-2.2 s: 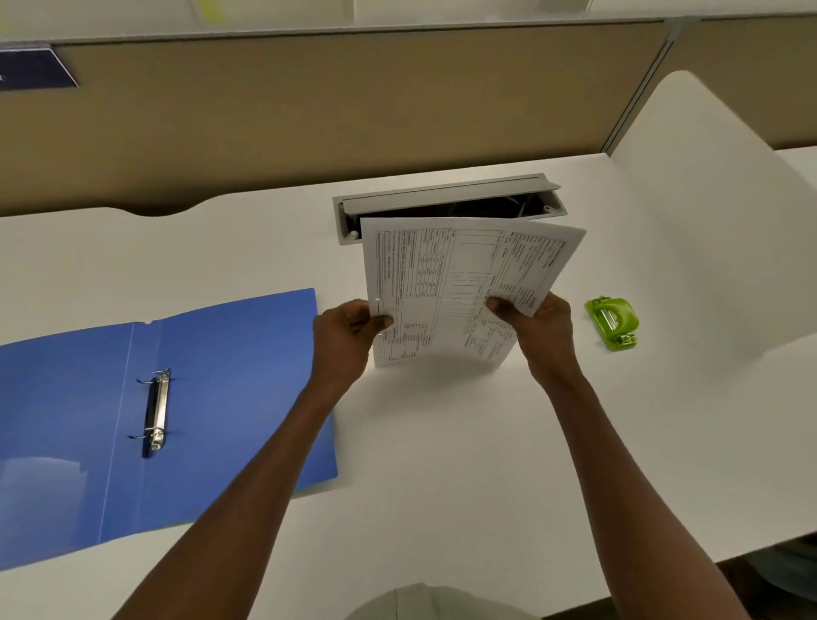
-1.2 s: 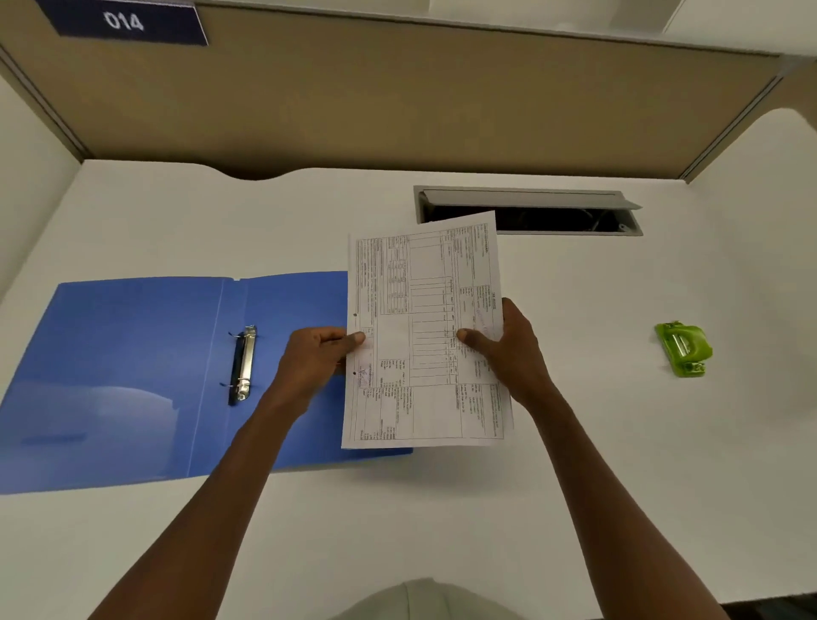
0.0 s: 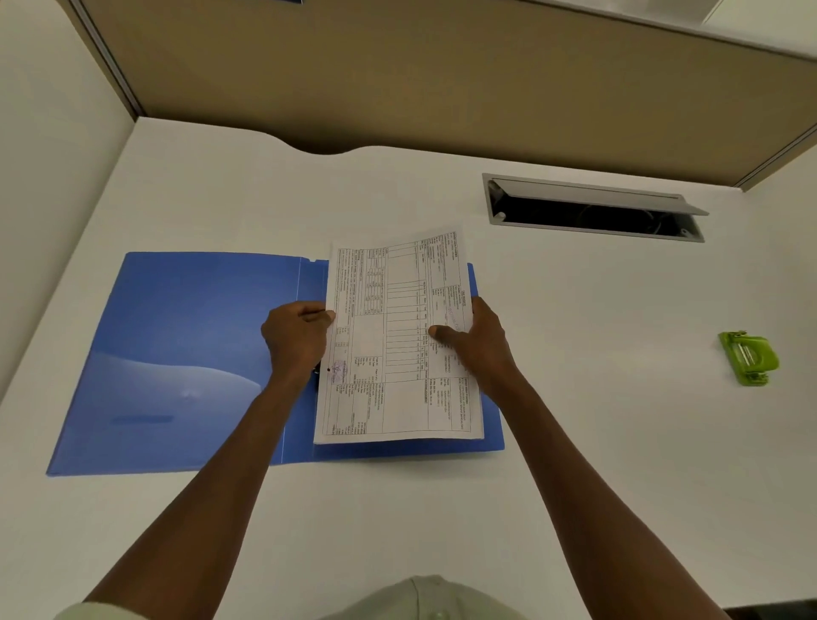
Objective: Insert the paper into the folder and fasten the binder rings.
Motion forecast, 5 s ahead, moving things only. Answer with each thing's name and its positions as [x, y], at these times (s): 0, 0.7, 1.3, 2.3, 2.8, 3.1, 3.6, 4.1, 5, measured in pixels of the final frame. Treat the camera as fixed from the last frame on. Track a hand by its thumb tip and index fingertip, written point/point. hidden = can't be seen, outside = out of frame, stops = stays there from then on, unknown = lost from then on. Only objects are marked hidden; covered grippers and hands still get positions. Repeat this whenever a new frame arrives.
left hand: [330, 310]/[325, 305] [343, 335]/[335, 329] [327, 347]/[319, 345] [309, 363]/[315, 354] [313, 363]/[315, 354] [314, 362]/[314, 355] [318, 362]/[316, 357] [324, 368]/[313, 359] [397, 429]/[389, 390]
right hand: [431, 323]/[451, 304] [440, 320]/[459, 303] [448, 337]/[470, 322] [339, 366]/[341, 366] [339, 366]/[346, 369] [336, 367]/[347, 369] [335, 366]/[346, 370] [365, 372]/[376, 368] [426, 400]/[468, 382]

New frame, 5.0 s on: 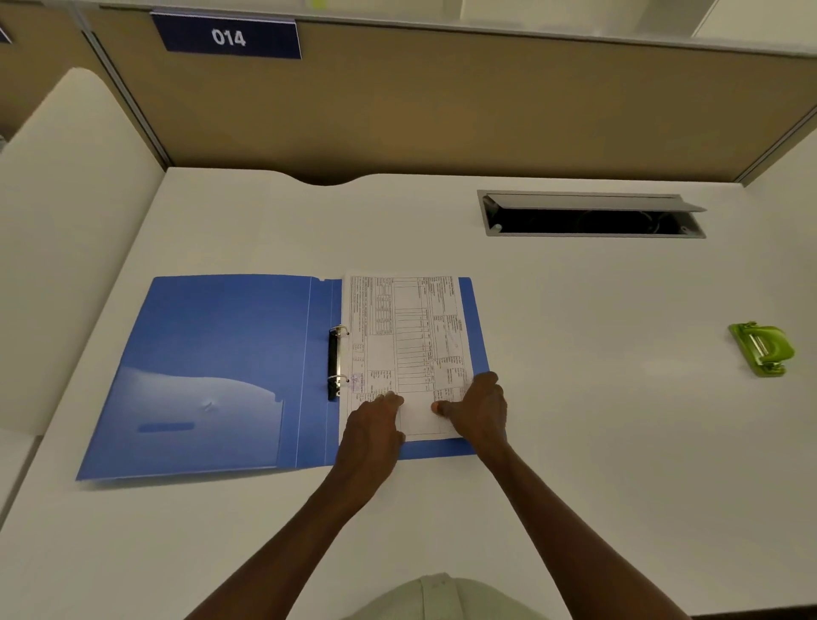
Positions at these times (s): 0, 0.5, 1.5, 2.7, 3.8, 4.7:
stack of printed papers: [405, 354] [391, 351] [396, 355] stops
left hand: [403, 430]/[394, 394] [425, 347]/[422, 367] [315, 328]/[313, 326] [449, 353]/[438, 361] [360, 351]/[353, 346] [203, 383]/[184, 386]
right hand: [430, 402]/[471, 385] [420, 381]/[436, 359] [441, 383]/[460, 369] [405, 400]/[437, 358] [420, 380]/[436, 363] [427, 385]/[444, 366]

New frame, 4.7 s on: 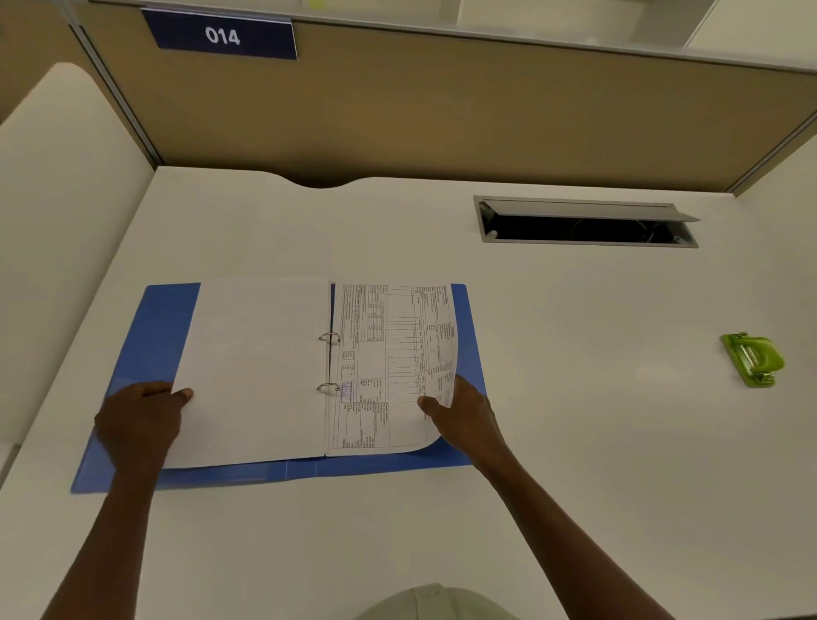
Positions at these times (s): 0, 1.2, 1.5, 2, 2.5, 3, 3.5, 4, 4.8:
stack of printed papers: [387, 367] [374, 365] [368, 364] [335, 366] [312, 371] [293, 369] [276, 368] [258, 369] [257, 369]
left hand: [191, 391]/[171, 394] [406, 371]/[396, 366] [344, 354]/[336, 346] [200, 367]/[191, 366] [256, 362]/[243, 355] [405, 368]/[402, 377] [273, 333]/[263, 336] [182, 379]/[185, 396] [202, 363]/[171, 368]
right hand: [422, 395]/[438, 375] [377, 408]/[428, 366] [403, 379]/[422, 363] [399, 389]/[421, 366] [369, 416]/[420, 354] [361, 453]/[413, 374] [384, 400]/[422, 370] [376, 408]/[419, 372] [372, 424]/[414, 376]

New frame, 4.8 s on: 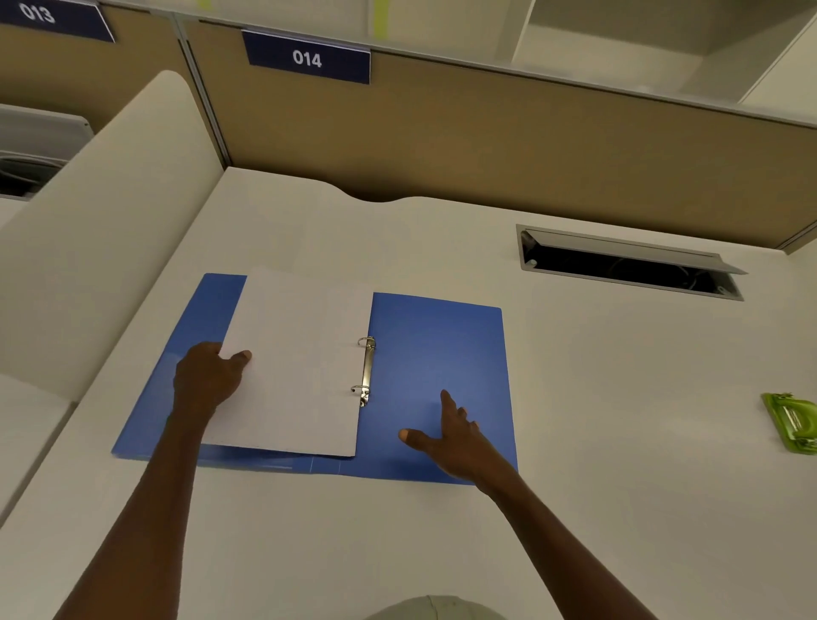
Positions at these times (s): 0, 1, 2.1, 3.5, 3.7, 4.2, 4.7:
stack of printed papers: [295, 363] [425, 376] stops
black binder clamp bar: hidden hidden [361, 360] [365, 362] [372, 363] [372, 375] [375, 374]
left hand: [249, 351]/[219, 352] [362, 346]/[362, 352] [371, 366]/[357, 374] [374, 362]/[365, 363] [382, 366]/[370, 361] [359, 366]/[361, 363] [365, 370]/[361, 367]
right hand: [400, 431]/[443, 390] [498, 370]/[475, 396] [434, 421]/[463, 388] [435, 430]/[456, 393] [436, 430]/[457, 393] [388, 393]/[393, 365] [369, 396]/[380, 373]

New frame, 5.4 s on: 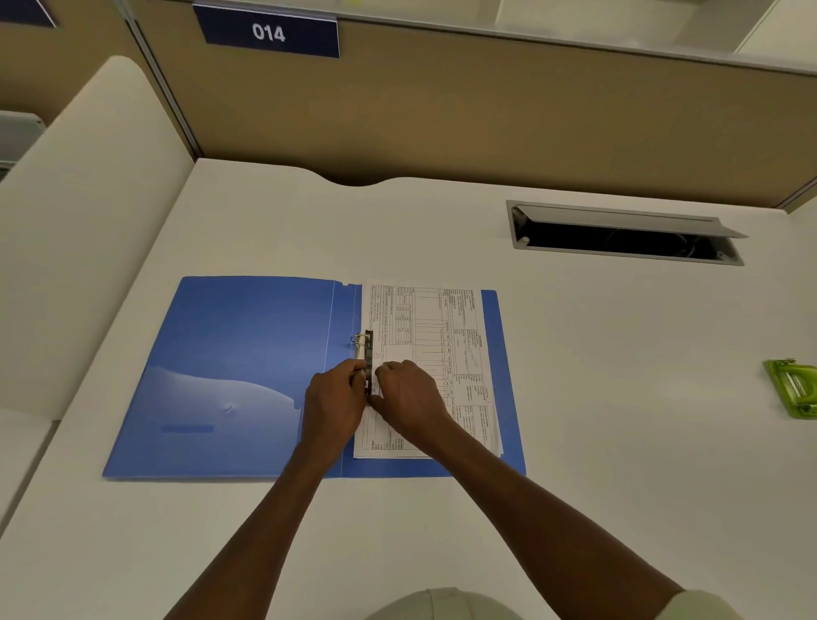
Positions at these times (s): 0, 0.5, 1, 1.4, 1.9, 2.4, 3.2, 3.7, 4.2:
blue ring binder: [328, 377] [328, 377] [328, 377] [328, 377] [328, 377] [327, 376] [382, 384] [432, 380] [431, 381]
left hand: [363, 370]/[360, 364] [361, 369]/[359, 366] [364, 366]/[357, 365] [359, 366]/[358, 365] [238, 358]/[197, 339] [171, 346]/[122, 373] [355, 323]/[363, 311] [408, 413]/[395, 384] [410, 412]/[396, 377]
right hand: [366, 385]/[380, 379] [383, 412]/[384, 406] [377, 413]/[379, 407] [366, 394]/[385, 392] [445, 405]/[464, 376] [454, 412]/[479, 381] [485, 389]/[487, 391] [508, 380]/[502, 384] [479, 417]/[497, 386]

